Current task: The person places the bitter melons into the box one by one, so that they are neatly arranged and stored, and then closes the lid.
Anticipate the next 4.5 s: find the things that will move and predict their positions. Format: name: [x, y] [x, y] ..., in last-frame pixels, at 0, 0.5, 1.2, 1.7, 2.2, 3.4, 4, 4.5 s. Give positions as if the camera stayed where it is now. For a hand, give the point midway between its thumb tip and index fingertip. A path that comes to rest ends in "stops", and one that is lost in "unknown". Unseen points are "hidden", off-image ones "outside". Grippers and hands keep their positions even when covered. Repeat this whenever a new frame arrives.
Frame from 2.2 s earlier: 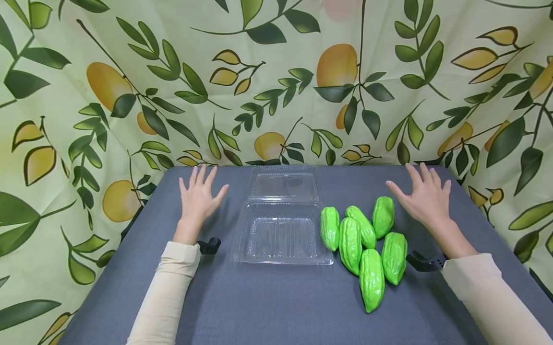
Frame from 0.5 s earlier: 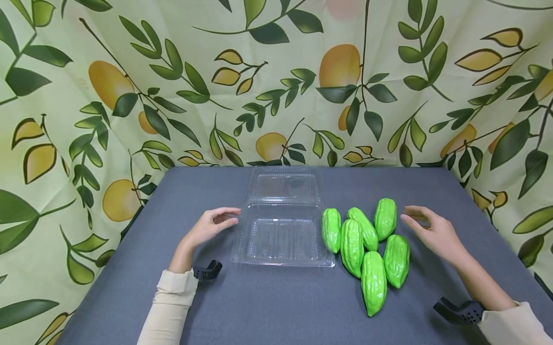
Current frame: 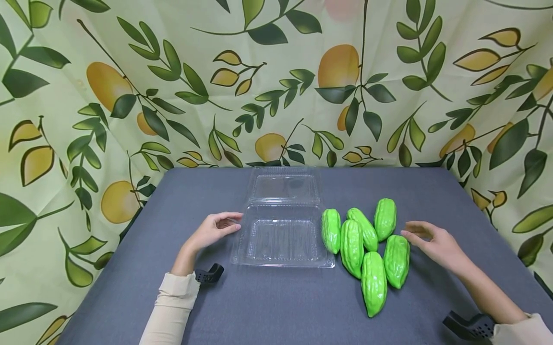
green bitter melon: [397, 261] [397, 261] [396, 261] [398, 257] [395, 249] [358, 239] [345, 235] [331, 233]
right hand: [410, 230] [411, 240] [407, 246] [410, 240] [406, 232] [368, 220] [352, 214] [339, 213]

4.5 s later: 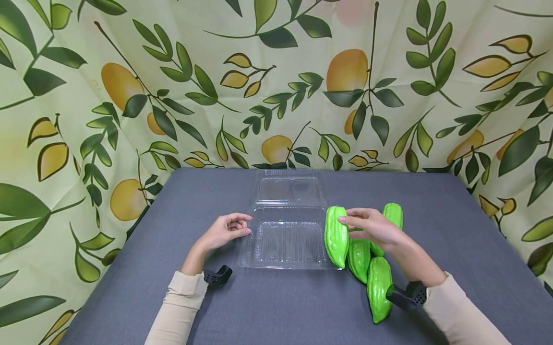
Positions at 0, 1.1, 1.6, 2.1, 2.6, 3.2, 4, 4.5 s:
green bitter melon: [337, 236] [311, 233] [300, 235] [288, 233] [278, 234] [271, 235] [263, 236] [265, 237]
right hand: [346, 216] [320, 215] [308, 219] [295, 220] [284, 223] [276, 224] [274, 224] [277, 228]

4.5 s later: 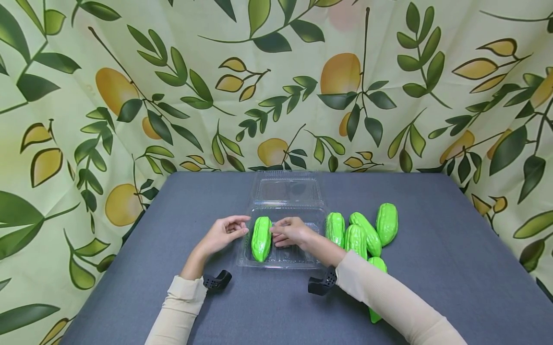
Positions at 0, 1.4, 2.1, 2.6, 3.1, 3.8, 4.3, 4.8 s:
right hand: [273, 230] [300, 230] [322, 241] [344, 252] [368, 260] [390, 265] stops

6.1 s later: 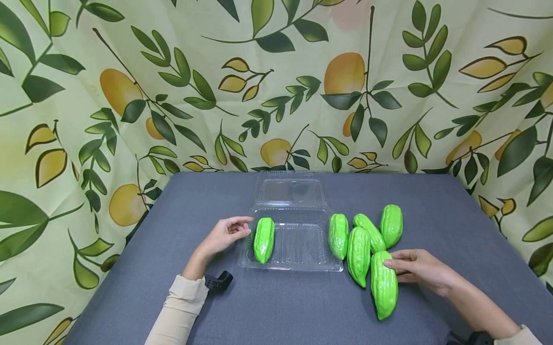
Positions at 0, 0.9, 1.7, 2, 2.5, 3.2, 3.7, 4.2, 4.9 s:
green bitter melon: [384, 285] [379, 263] [363, 251] [357, 247] [346, 243] [330, 237] [319, 233] [311, 231] [299, 233]
right hand: [391, 265] [389, 242] [373, 228] [366, 225] [356, 221] [339, 216] [329, 214] [320, 215] [309, 216]

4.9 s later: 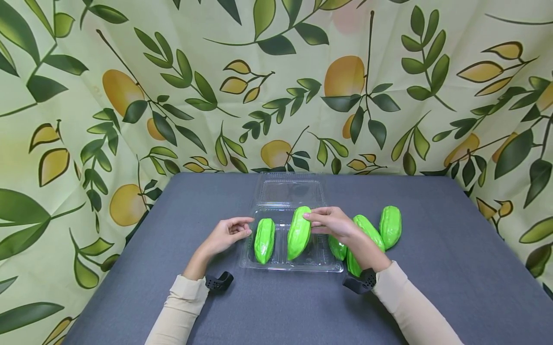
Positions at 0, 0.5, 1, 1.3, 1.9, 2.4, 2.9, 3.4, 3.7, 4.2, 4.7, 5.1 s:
green bitter melon: [299, 233] [292, 234] [287, 238] [285, 239] stops
right hand: [309, 216] [301, 218] [294, 223] [292, 224] [290, 227] [292, 228] [296, 225] [301, 224] [310, 222] [328, 219] [338, 219] [350, 220]

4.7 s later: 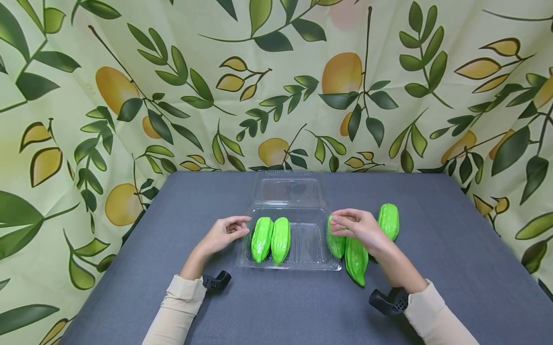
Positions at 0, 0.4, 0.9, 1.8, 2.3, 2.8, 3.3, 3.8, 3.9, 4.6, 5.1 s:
green bitter melon: [356, 256] [356, 256] [356, 256] [356, 256] [355, 256] [358, 256] [362, 252] [362, 245] [361, 244] [352, 237] [338, 233]
right hand: [336, 218] [348, 219] [366, 222] [364, 233] [360, 236] [363, 234] [370, 231] [371, 222] [371, 221] [361, 213] [347, 210]

